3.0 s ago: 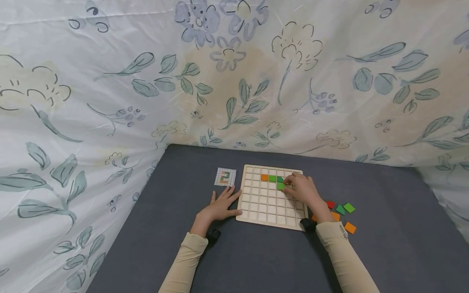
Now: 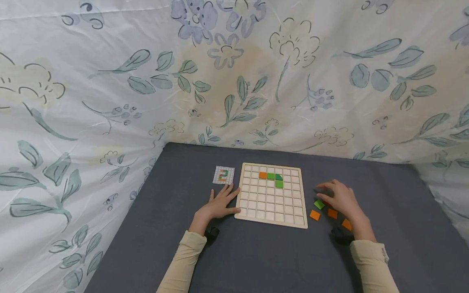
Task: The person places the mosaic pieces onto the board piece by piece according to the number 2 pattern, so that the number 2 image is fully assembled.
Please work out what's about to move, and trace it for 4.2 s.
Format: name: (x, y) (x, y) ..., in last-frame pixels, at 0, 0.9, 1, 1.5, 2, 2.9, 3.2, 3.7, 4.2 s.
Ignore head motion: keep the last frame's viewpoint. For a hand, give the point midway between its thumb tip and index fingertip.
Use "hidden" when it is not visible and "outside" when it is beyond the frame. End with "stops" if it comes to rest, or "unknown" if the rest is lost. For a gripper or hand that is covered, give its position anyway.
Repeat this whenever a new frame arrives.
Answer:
right hand: (320, 192) (324, 197) (325, 197) (328, 199) (332, 199) (341, 205) (341, 206) (341, 205) (340, 201)

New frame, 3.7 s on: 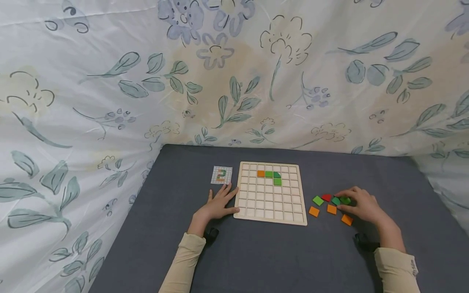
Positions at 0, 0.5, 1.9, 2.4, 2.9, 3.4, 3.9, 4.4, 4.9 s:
dark green quarter-circle tile: (336, 201) (336, 197) (299, 191) (288, 191) (281, 191) (280, 191) (278, 190) stops
right hand: (339, 203) (339, 200) (303, 193) (291, 194) (283, 193) stops

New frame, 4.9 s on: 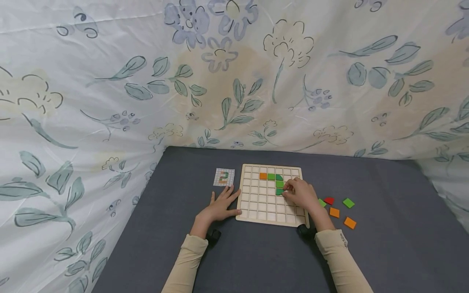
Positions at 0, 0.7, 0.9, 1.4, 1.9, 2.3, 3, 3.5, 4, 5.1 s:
light green square tile: (322, 203) (322, 203) (322, 203) (322, 203) (322, 203) (322, 203) (322, 203) (322, 203) (320, 203) (299, 194)
right hand: (286, 194) (281, 193) (280, 193) (281, 192) (289, 191) (301, 193) (319, 199) (324, 202) (324, 203) (304, 195)

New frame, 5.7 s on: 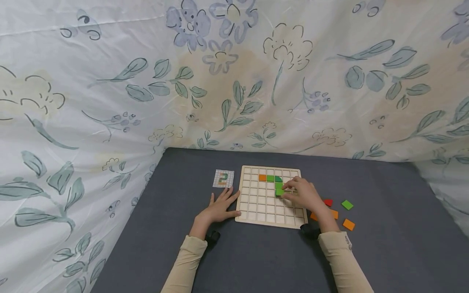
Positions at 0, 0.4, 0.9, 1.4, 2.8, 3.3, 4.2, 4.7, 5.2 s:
light green square tile: (280, 192) (272, 192) stops
right hand: (284, 194) (276, 194) (274, 194) (274, 194) (296, 195) (308, 197) (328, 201) (332, 204) (333, 205)

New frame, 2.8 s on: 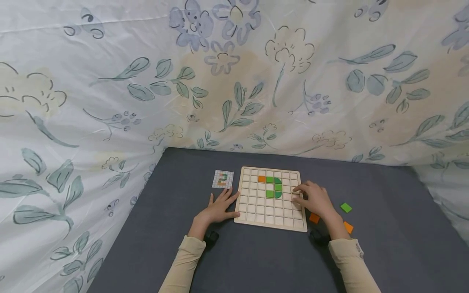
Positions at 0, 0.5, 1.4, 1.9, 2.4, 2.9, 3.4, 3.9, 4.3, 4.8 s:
red quarter-circle tile: (327, 204) (327, 204) (327, 204) (328, 204) (327, 204) (318, 200) (305, 194) (290, 192) (280, 191) (271, 191)
right hand: (295, 197) (307, 198) (327, 203) (331, 207) (332, 207) (324, 202) (309, 197) (295, 193) (284, 192) (275, 193)

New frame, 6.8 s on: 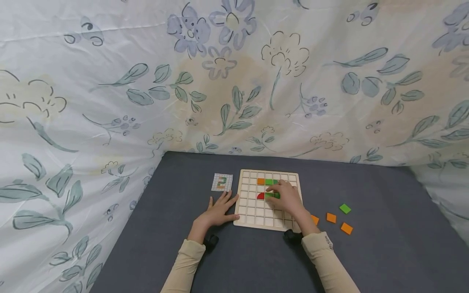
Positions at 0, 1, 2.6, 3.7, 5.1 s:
light green square tile: (345, 208) (345, 208) (345, 208) (345, 208) (320, 203)
right hand: (268, 196) (293, 199) (340, 209) (353, 212) (326, 206)

